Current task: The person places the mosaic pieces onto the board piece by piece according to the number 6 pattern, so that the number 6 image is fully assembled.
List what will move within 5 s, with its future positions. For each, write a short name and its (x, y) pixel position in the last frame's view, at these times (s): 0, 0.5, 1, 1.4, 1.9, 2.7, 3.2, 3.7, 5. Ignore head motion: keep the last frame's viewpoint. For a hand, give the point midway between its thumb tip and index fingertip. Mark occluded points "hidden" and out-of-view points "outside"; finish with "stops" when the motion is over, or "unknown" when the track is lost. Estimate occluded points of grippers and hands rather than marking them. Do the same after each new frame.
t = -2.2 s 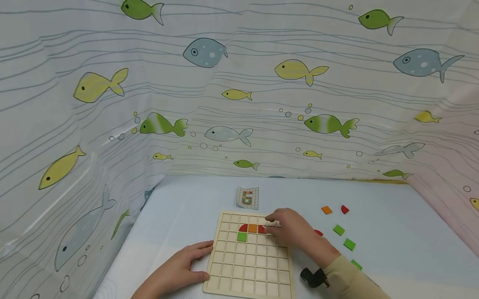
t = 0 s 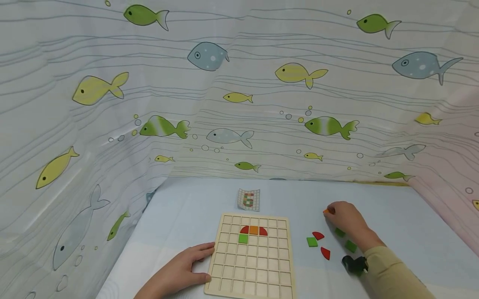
orange square mosaic piece: (329, 212) (319, 211) (303, 216) (292, 223) (278, 228) (257, 239) (246, 247) (242, 249) (242, 249)
right hand: (324, 215) (314, 215) (298, 219) (286, 226) (273, 232) (250, 242) (241, 250) (236, 253) (242, 251)

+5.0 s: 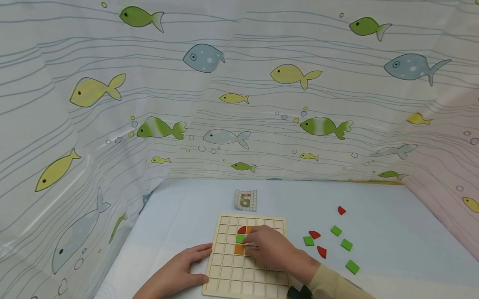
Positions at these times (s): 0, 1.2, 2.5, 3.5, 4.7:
green square mosaic piece: (352, 267) hidden hidden (356, 264) (311, 253)
right hand: (240, 251) (294, 250) (345, 259) (348, 268) (305, 258)

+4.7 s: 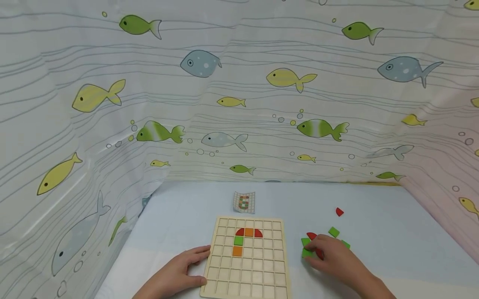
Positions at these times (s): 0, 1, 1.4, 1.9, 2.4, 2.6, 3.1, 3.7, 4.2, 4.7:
green square mosaic piece: (308, 253) (277, 247) (268, 249) (266, 250) (255, 248) (252, 250) (249, 251) stops
right hand: (302, 258) (272, 253) (262, 253) (259, 254) (247, 254) (244, 254) (241, 257) (239, 258) (247, 250) (272, 237)

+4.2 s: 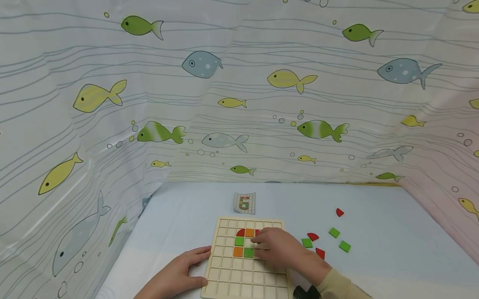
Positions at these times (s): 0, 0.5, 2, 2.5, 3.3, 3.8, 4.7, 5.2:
red quarter-circle mosaic piece: (313, 237) hidden (313, 235) (315, 234) (304, 233) (291, 241) (267, 247) (261, 249)
right hand: (248, 251) (272, 238) (306, 240) (309, 240) (297, 238) (284, 245) (260, 251) (253, 257)

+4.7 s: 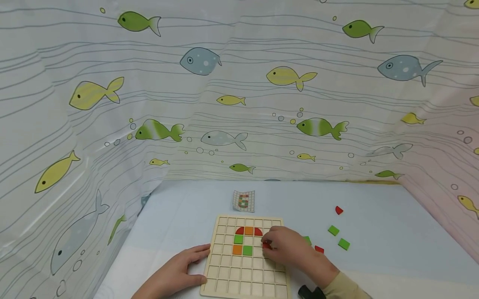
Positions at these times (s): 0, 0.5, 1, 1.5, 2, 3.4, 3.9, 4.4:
red quarter-circle mosaic piece: (266, 245) (260, 247) (258, 249) stops
right hand: (259, 250) (252, 256) (249, 256) (250, 257) (270, 249) (334, 242) (340, 248) (341, 248)

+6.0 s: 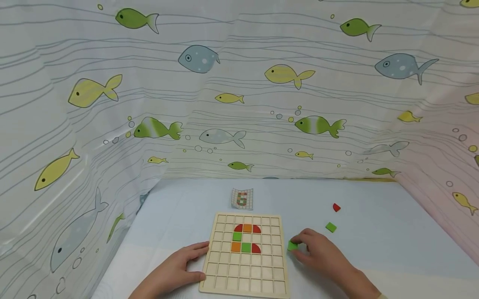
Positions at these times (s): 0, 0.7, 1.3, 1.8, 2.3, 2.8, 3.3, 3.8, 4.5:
green square mosaic piece: (293, 246) (268, 252) (258, 257) stops
right hand: (288, 251) (263, 257) (253, 261) (250, 264) (250, 263) (267, 251) (295, 244) (310, 246) (310, 252)

